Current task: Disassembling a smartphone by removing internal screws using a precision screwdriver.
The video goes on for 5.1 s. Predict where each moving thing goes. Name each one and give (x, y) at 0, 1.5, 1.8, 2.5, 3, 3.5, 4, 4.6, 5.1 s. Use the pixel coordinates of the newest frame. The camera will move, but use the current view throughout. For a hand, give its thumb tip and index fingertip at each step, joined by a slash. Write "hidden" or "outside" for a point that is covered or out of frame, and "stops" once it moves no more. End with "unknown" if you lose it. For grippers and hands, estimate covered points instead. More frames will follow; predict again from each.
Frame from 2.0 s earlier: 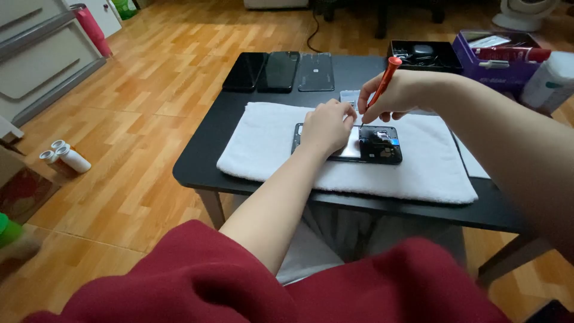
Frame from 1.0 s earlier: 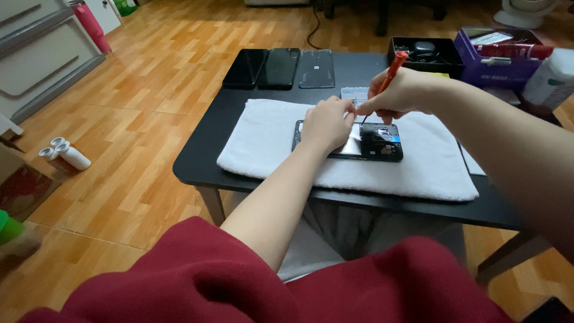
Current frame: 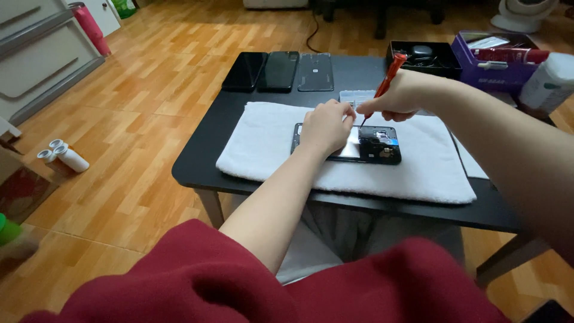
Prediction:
left hand: (352, 117)/(352, 116) (349, 120)/(359, 123) (348, 119)/(359, 128) stops
right hand: (361, 110)/(377, 111) (366, 119)/(366, 113) (375, 122)/(365, 116) (359, 105)/(364, 111) (371, 124)/(364, 119) (355, 102)/(361, 114) (367, 116)/(380, 120) (368, 115)/(365, 114) (365, 116)/(377, 117)

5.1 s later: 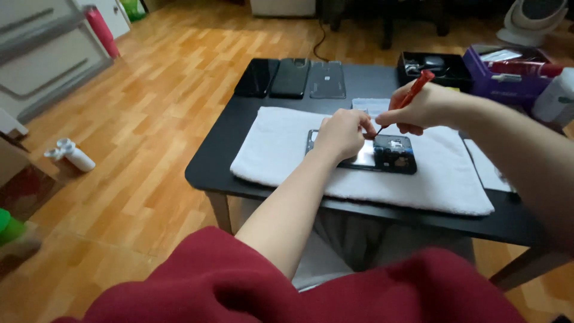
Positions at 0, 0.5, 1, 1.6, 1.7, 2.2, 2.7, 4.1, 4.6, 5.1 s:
red precision screwdriver: (406, 100) (408, 107) (409, 103) (406, 105) (408, 104) (408, 102) (404, 90) (415, 105) (418, 111) (419, 112)
left hand: (361, 130)/(374, 138) (360, 131)/(373, 137) (360, 129)/(373, 136) (361, 130)/(374, 137) (364, 129)/(377, 137) (364, 128)/(378, 135) (367, 128)/(377, 136) (368, 121)/(371, 125) (364, 122)/(367, 118) (360, 121)/(365, 118)
right hand: (380, 125)/(391, 126) (382, 134)/(380, 129) (380, 124)/(397, 128) (385, 131)/(382, 127) (380, 121)/(381, 123) (384, 124)/(391, 122) (394, 117)/(396, 108) (425, 117)/(427, 104) (429, 127)/(430, 114) (428, 128)/(431, 121)

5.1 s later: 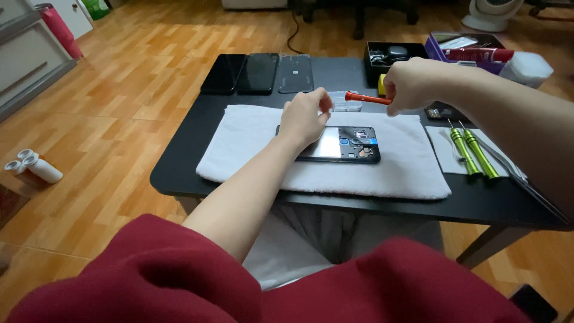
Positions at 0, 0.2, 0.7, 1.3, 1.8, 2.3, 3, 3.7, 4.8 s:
red precision screwdriver: (378, 100) (377, 98) (378, 99) (381, 105) (383, 108) (390, 112) (392, 112) (396, 107) (419, 106)
left hand: (325, 112)/(329, 109) (329, 111)/(331, 108) (328, 108)/(337, 104) (326, 105)/(335, 109) (326, 104)/(336, 107) (324, 103)/(332, 105) (319, 103)/(338, 97) (325, 104)/(335, 102) (321, 109)/(327, 106)
right hand: (387, 115)/(391, 109) (385, 114)/(390, 105) (384, 115)/(391, 106) (386, 123)/(394, 116) (381, 125)/(388, 119) (381, 125)/(384, 129) (381, 122)/(384, 125) (382, 119)/(386, 121) (390, 108)/(394, 115)

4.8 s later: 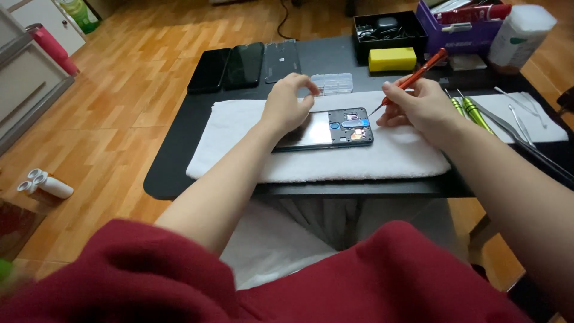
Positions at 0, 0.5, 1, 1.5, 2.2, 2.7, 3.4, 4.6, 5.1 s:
red precision screwdriver: (411, 80) (417, 80) (429, 77) (437, 74) (360, 67) (356, 68) (342, 72) stops
opened smartphone with exposed battery: (320, 129) (320, 129) (338, 129) (361, 130) (387, 129) stops
left hand: (310, 96)/(316, 92) (255, 103)/(264, 113) (269, 92)/(280, 107) (297, 100)/(300, 104) (327, 111)/(336, 102) (327, 112)/(340, 108) (326, 112)/(334, 113) (336, 113)/(337, 111) (328, 113)/(334, 112)
right hand: (380, 86)/(386, 92) (391, 83)/(392, 92) (399, 80)/(400, 86) (409, 70)/(406, 82) (338, 74)/(344, 86) (336, 81)/(346, 89) (326, 93)/(340, 96) (335, 88)/(333, 92) (331, 93)/(331, 79)

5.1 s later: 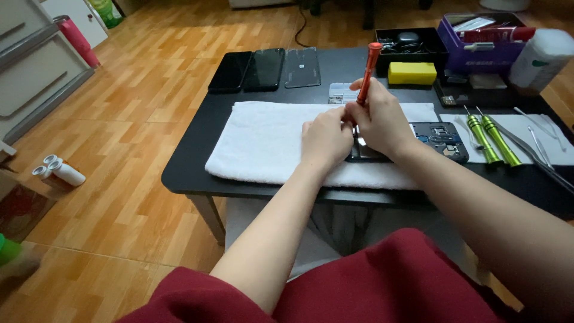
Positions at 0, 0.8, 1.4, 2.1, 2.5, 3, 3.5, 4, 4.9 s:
red precision screwdriver: (366, 82) (358, 82) (361, 80) (368, 80) (379, 82) (376, 78) (385, 92) (374, 80) (383, 84)
right hand: (352, 102)/(353, 89) (350, 106)/(351, 95) (351, 104)/(352, 95) (359, 105)/(356, 87) (358, 88)/(362, 93) (363, 88)/(365, 81) (359, 87)/(364, 106) (362, 89)/(364, 85) (364, 85)/(367, 93)

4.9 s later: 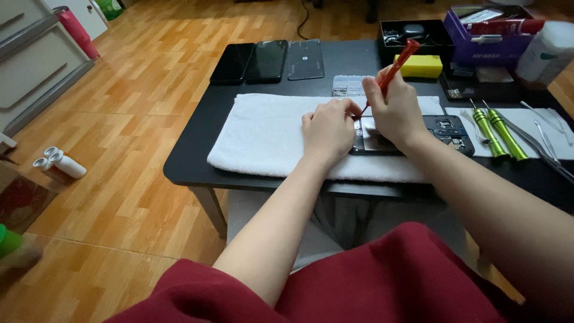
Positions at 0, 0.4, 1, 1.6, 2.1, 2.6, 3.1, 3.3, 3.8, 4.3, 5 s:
red precision screwdriver: (388, 76) (380, 72) (391, 81) (380, 73) (397, 81) (394, 75) (388, 75) (386, 77) (389, 80) (377, 72) (385, 77)
right hand: (369, 77)/(372, 85) (369, 80)/(371, 76) (364, 79)/(373, 89) (371, 80)/(371, 75) (372, 73)/(377, 89) (380, 72)/(383, 68) (377, 73)/(382, 67) (375, 76)/(376, 74) (364, 82)/(372, 88) (361, 94)/(360, 97) (364, 100)/(368, 101)

